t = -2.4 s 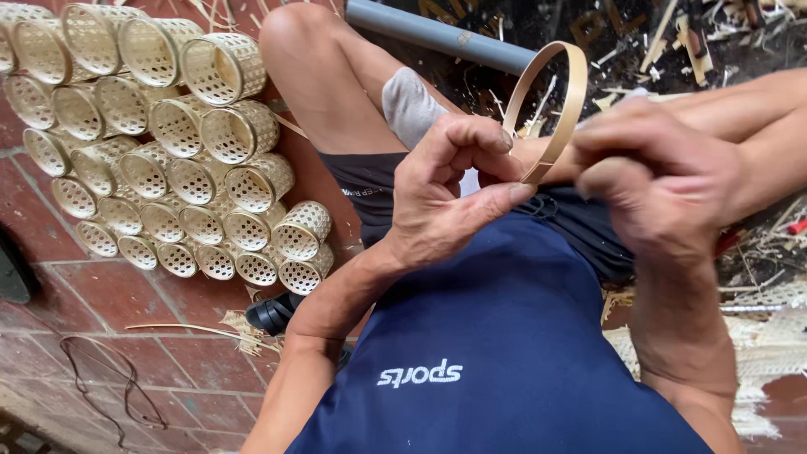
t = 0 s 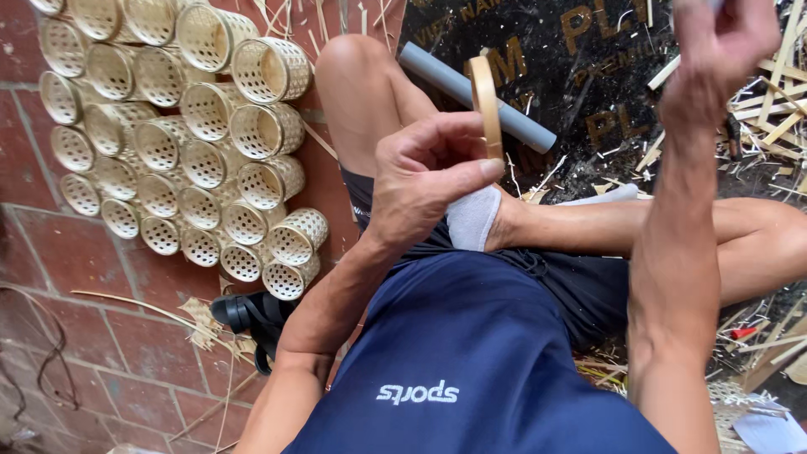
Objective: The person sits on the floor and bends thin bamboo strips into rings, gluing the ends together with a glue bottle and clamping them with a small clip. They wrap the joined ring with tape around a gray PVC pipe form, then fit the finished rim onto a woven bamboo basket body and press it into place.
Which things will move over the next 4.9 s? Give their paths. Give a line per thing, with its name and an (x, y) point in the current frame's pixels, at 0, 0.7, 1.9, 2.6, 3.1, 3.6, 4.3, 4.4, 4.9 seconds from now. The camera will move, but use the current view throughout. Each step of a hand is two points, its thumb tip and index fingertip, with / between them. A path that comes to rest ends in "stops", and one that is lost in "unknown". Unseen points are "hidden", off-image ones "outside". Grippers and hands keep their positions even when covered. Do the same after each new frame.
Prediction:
bamboo ring: (485, 113) (534, 173) (553, 171) (512, 178) (554, 188) (586, 173) (647, 238) (645, 239) (635, 242)
glue bottle with red cap: hidden (681, 253) (726, 219) (685, 30) (671, 1) (671, 1) hidden hidden hidden
left hand: (491, 169)/(488, 129) (534, 237)/(547, 195) (539, 227)/(551, 185) (497, 225)/(503, 192) (533, 232)/(538, 200) (573, 229)/(580, 196) (618, 301)/(651, 272) (616, 303)/(647, 273) (606, 299)/(638, 270)

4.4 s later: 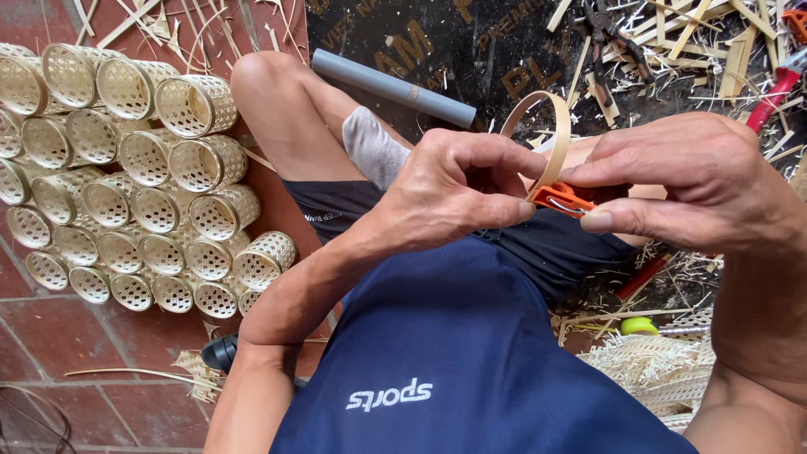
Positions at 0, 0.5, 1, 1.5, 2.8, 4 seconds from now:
bamboo ring: (536, 141) (529, 147) (519, 102) (427, 224) (468, 228) (502, 186)
orange clip: (562, 199) (552, 203) (593, 103) (435, 176) (463, 149) (469, 135)
left hand: (527, 209)/(549, 174) (518, 209)/(542, 174) (487, 150)/(473, 122) (423, 199)/(410, 164) (441, 200)/(470, 156) (467, 176)/(464, 132)
right hand: (592, 222)/(576, 176) (577, 219)/(564, 173) (611, 88)/(583, 94) (430, 118)/(436, 153) (530, 207)/(503, 240) (556, 178)/(530, 171)

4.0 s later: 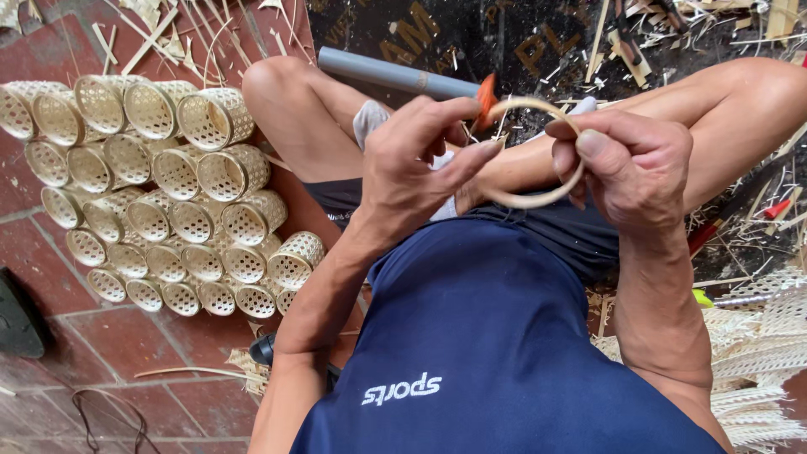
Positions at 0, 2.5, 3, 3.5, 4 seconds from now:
gray PVC pipe: (401, 77) (401, 77) (399, 60) outside outside
thin bamboo strip: hidden hidden hidden outside (515, 10)
left hand: (486, 145)/(478, 97) (481, 79)/(485, 61) (436, 85)/(440, 73) outside outside/(390, 8)
right hand: (588, 137)/(558, 133) outside outside outside (699, 36)/(690, 28)

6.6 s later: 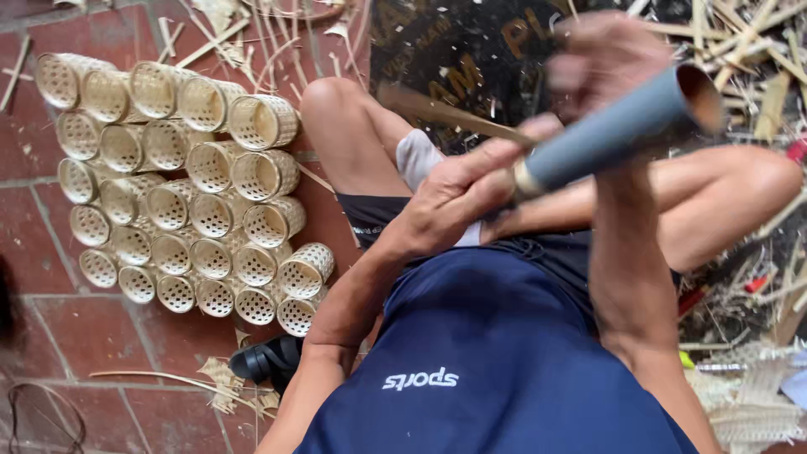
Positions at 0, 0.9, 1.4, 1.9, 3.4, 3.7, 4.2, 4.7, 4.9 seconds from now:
gray PVC pipe: (567, 154) (552, 235) (456, 306) (511, 154) (473, 135) stops
thin bamboo strip: (473, 126) (548, 239) (536, 191) (528, 159) (556, 239) (567, 247) (574, 232) (559, 179) (549, 214)
left hand: (503, 186)/(522, 131) (528, 213)/(560, 270) (523, 196)/(552, 254) (511, 140)/(513, 167) (534, 233)/(550, 204) (536, 262)/(552, 232) (539, 224)/(546, 182) (527, 194)/(526, 167) (514, 205)/(533, 168)
right hand: (567, 24)/(560, 50) (613, 239)/(603, 189) (507, 363)/(473, 303) (582, 126)/(558, 93) (592, 259)/(602, 239) (580, 259)/(591, 239) (633, 204)/(664, 188) (573, 223)/(590, 205) (597, 252)/(612, 237)

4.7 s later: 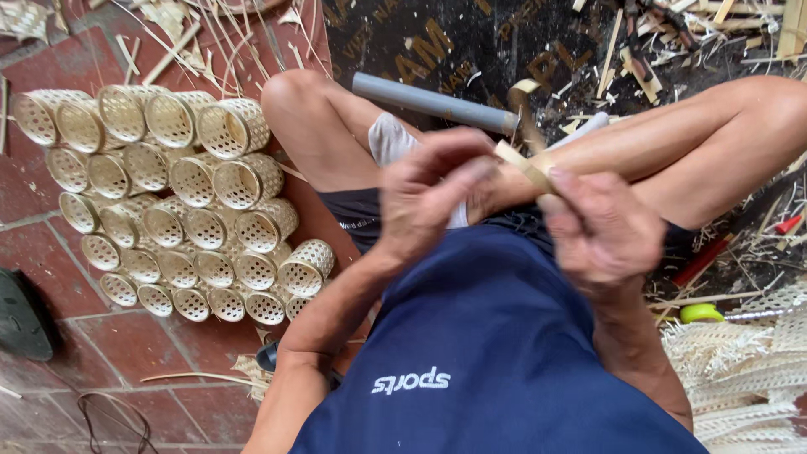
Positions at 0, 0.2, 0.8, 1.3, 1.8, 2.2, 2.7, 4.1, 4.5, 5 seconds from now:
glue bottle with red cap: hidden hidden hidden hidden hidden hidden hidden hidden (589, 81) (598, 107)
thin bamboo strip: (526, 145) (520, 187) (512, 262) (517, 274) (510, 266) (510, 215) (446, 137) (380, 94) (420, 99) (432, 110)
left hand: (492, 167)/(487, 137) (474, 184)/(485, 141) (473, 258)/(487, 229) (494, 294)/(501, 269) (497, 294)/(501, 269) (506, 264)/(519, 246) (445, 181)/(419, 174) (412, 136)/(396, 95) (445, 154)/(436, 107) (453, 169)/(451, 118)
right hand: (548, 193)/(563, 171) (577, 223)/(592, 204) (559, 271)/(558, 253) (539, 286)/(545, 269) (537, 283)/(543, 268) (527, 262)/(528, 251) (481, 113)/(476, 113) unknown

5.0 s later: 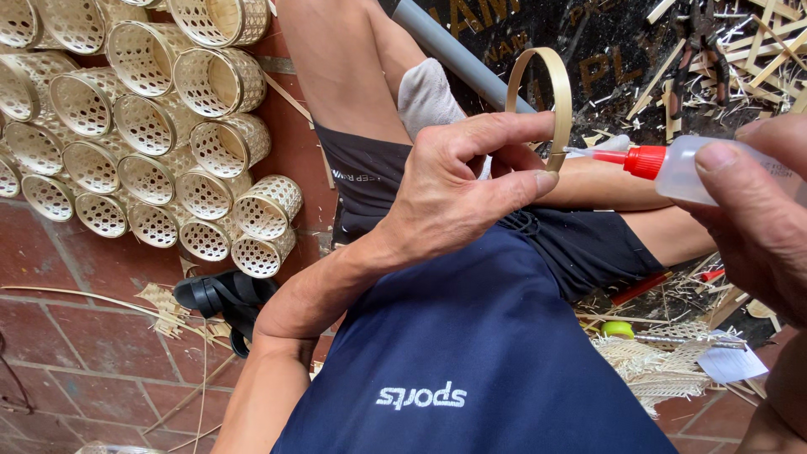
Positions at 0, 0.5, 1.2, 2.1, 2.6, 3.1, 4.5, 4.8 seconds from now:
glue bottle with red cap: (706, 170) (705, 174) outside outside hidden hidden hidden hidden
thin bamboo strip: (540, 110) (544, 111) (510, 123) (595, 123) (682, 152) (645, 177) (571, 258) (584, 248)
purple clip: hidden hidden hidden hidden (704, 216) (652, 231) (613, 179) (663, 181)
left hand: (540, 182)/(554, 125) (540, 180)/(556, 124) (501, 173)/(507, 125) (583, 175)/(590, 132) (648, 215)/(680, 170) (626, 243)/(659, 205) (595, 239)/(643, 205) (579, 234)/(658, 203)
right hand: (721, 163)/(718, 147) (693, 193)/(715, 144) outside unknown

